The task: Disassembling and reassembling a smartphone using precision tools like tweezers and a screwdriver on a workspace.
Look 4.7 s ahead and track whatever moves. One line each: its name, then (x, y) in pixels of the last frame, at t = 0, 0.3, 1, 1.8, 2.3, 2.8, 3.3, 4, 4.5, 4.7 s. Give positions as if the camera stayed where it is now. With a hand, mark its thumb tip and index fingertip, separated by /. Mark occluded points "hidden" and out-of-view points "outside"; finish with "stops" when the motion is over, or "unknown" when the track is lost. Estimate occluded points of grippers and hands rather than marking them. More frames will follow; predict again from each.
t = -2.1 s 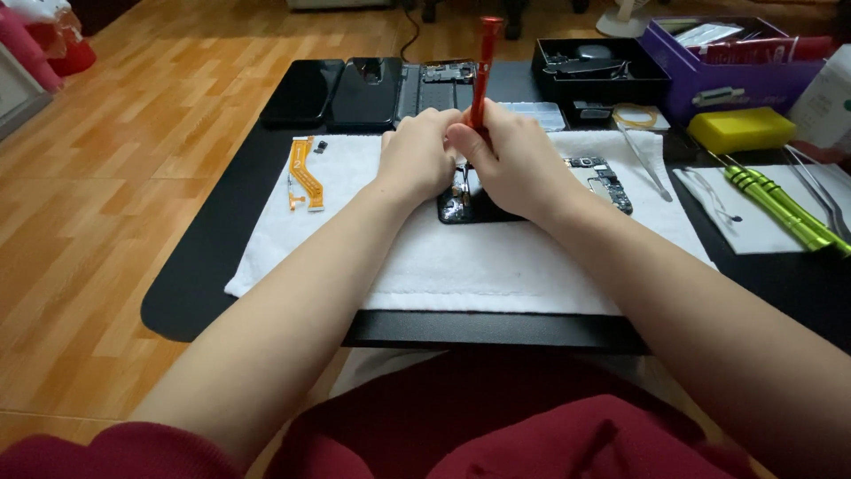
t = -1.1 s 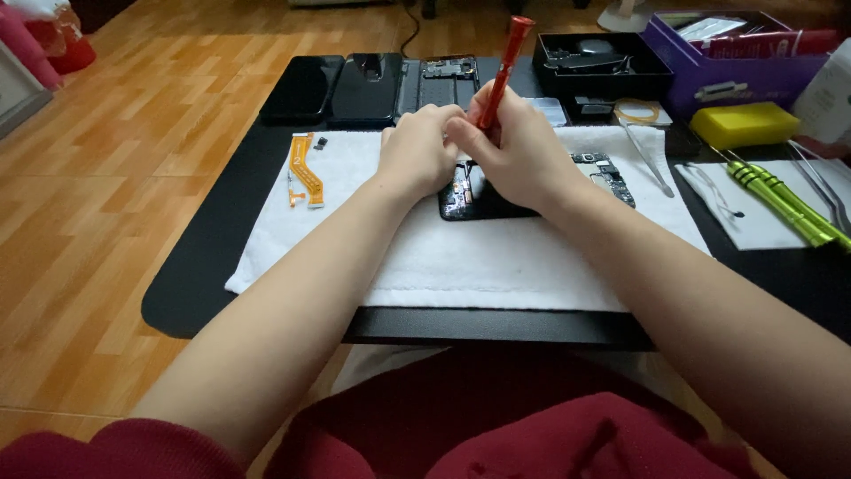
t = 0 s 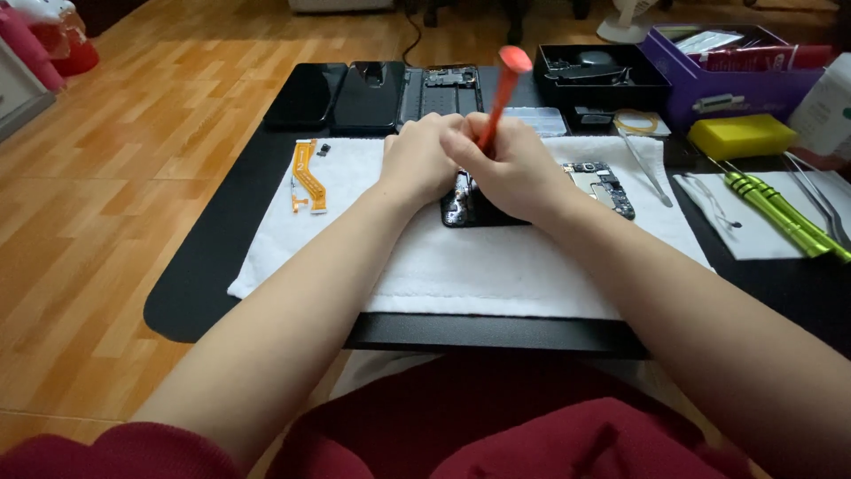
red precision screwdriver: (495, 114) (500, 105) (491, 94) (506, 99) (493, 98) (504, 98) (514, 102) stops
right hand: (451, 140)/(459, 162) (452, 126)/(479, 147) (469, 129)/(467, 133) (471, 124)/(476, 131) (481, 130)/(467, 135) (474, 120)/(474, 136) (491, 123)/(487, 137) (490, 126)/(486, 139) (491, 129)/(486, 141) (494, 132)/(488, 142)

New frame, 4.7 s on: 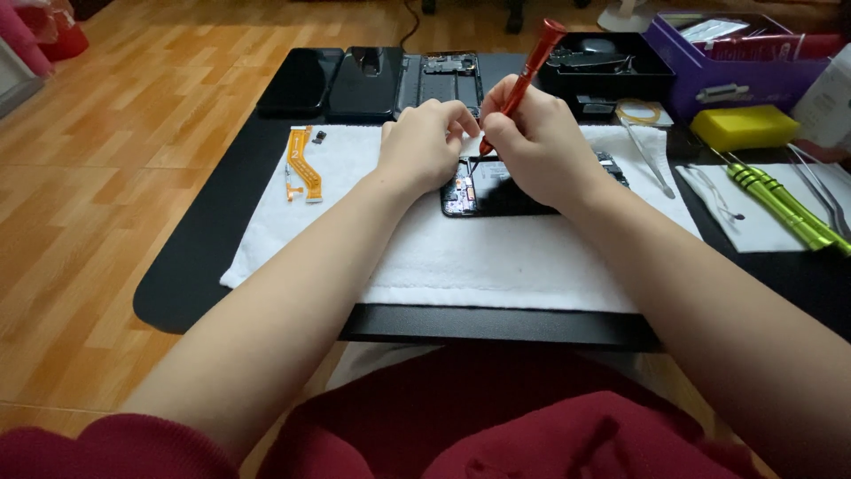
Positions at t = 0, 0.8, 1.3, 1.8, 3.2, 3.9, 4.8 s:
red precision screwdriver: (516, 93) (546, 121) (549, 122) (521, 155) (480, 169) (472, 183) (545, 96)
left hand: (451, 131)/(476, 138) (456, 126)/(477, 138) (452, 131)/(477, 138) (447, 133)/(466, 136) (455, 138)/(458, 148) (454, 140)/(460, 149) (489, 113)/(500, 129)
right hand: (496, 118)/(489, 128) (495, 144)/(490, 122) (498, 134)/(491, 116) (481, 162)/(480, 149) (477, 180)/(458, 155) (515, 196)/(461, 158) (540, 111)/(533, 84)

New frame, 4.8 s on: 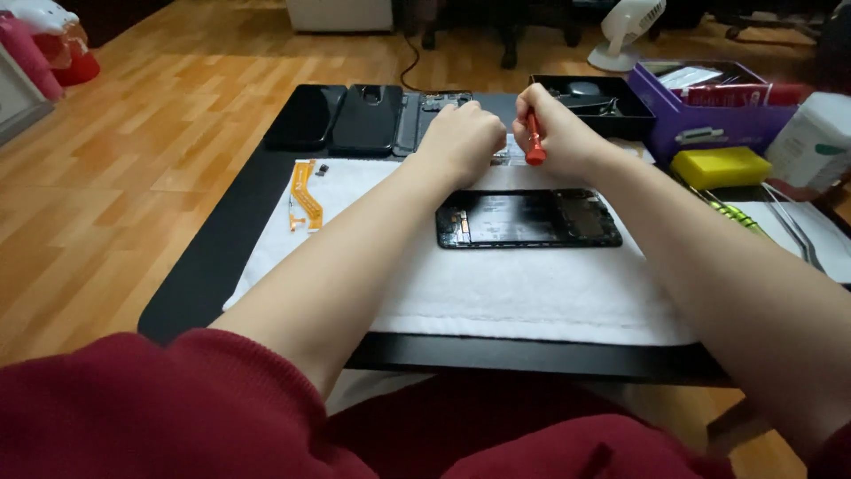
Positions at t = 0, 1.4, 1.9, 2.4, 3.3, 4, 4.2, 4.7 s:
red precision screwdriver: (532, 133) (539, 110) (517, 139) (499, 131) (492, 134) (476, 134) (484, 131) (484, 133)
left hand: (481, 147)/(490, 162) (492, 135)/(495, 127) (442, 137)/(458, 135) (473, 175)/(469, 172) (467, 174)/(465, 175) (459, 175)/(476, 173) (470, 176)/(468, 176) (471, 172)/(471, 175)
right hand: (527, 146)/(520, 122) (492, 102)/(497, 126) (470, 156)/(479, 173) (468, 149)/(467, 160) (453, 167)/(474, 174) (452, 170)/(463, 193) (465, 164)/(458, 170) (463, 172)/(468, 173)

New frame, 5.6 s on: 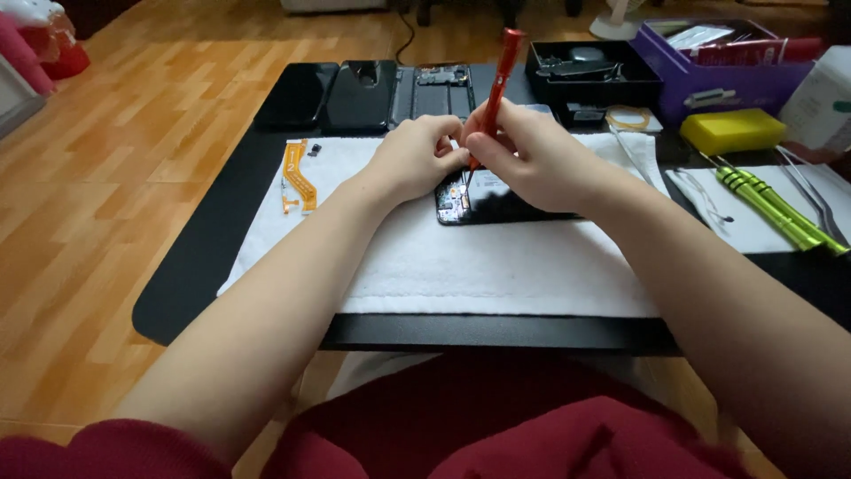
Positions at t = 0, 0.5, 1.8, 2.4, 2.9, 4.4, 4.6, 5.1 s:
red precision screwdriver: (493, 104) (503, 106) (497, 105) (511, 110) (516, 111) (545, 136) (544, 137) (548, 147)
right hand: (479, 139)/(470, 139) (464, 121)/(467, 149) (477, 138)/(472, 141) (467, 134)/(470, 158) (483, 152)/(469, 158) (477, 151)/(482, 183) (478, 165)/(489, 163) (488, 195)/(481, 186)

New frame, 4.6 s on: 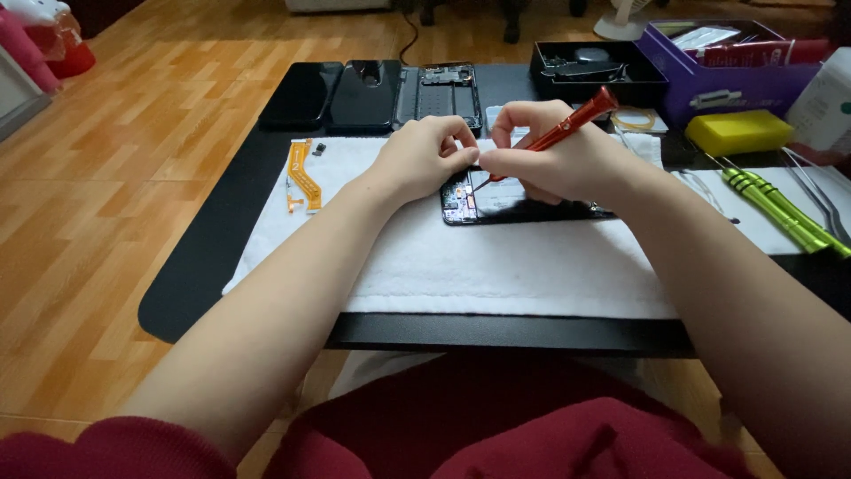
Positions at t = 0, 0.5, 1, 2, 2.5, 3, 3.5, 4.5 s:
red precision screwdriver: (549, 138) (553, 148) (548, 126) (496, 107) (496, 108) (516, 112) (547, 137) (537, 171)
right hand: (482, 166)/(493, 165) (493, 197)/(486, 187) (479, 159)/(472, 168) (468, 148)/(463, 147) (466, 147)/(461, 146) (479, 157)/(473, 160) (480, 158)/(478, 175) (484, 181)/(470, 192)

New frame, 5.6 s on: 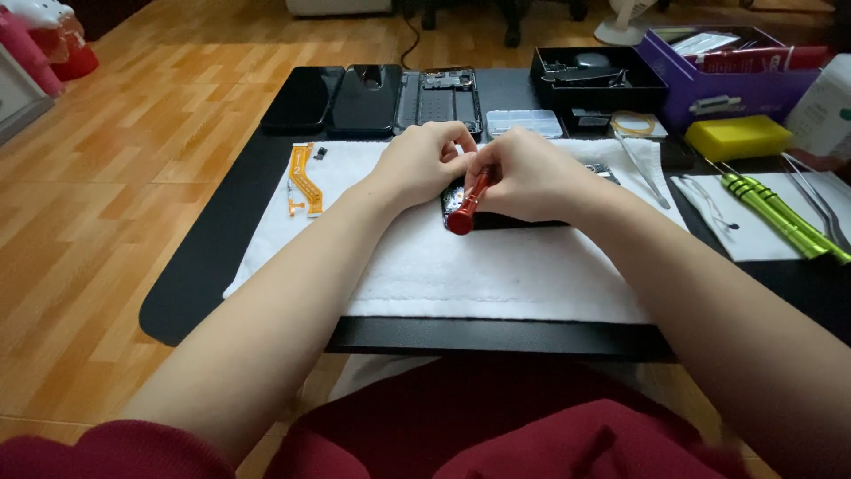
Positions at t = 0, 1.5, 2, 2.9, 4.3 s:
red precision screwdriver: (472, 197) (488, 175) (516, 157) (513, 166) (514, 173)
small blue circuit board: (455, 201) (461, 204) (471, 193) (473, 173) (477, 181)
left hand: (475, 155)/(477, 153) (473, 156)/(472, 154) (469, 121)/(475, 150) (463, 150)/(491, 118) (468, 148)/(495, 128)
right hand: (476, 202)/(469, 200) (477, 184)/(479, 193) (484, 170)/(481, 183) (482, 157)/(482, 160) (486, 160)/(480, 161)

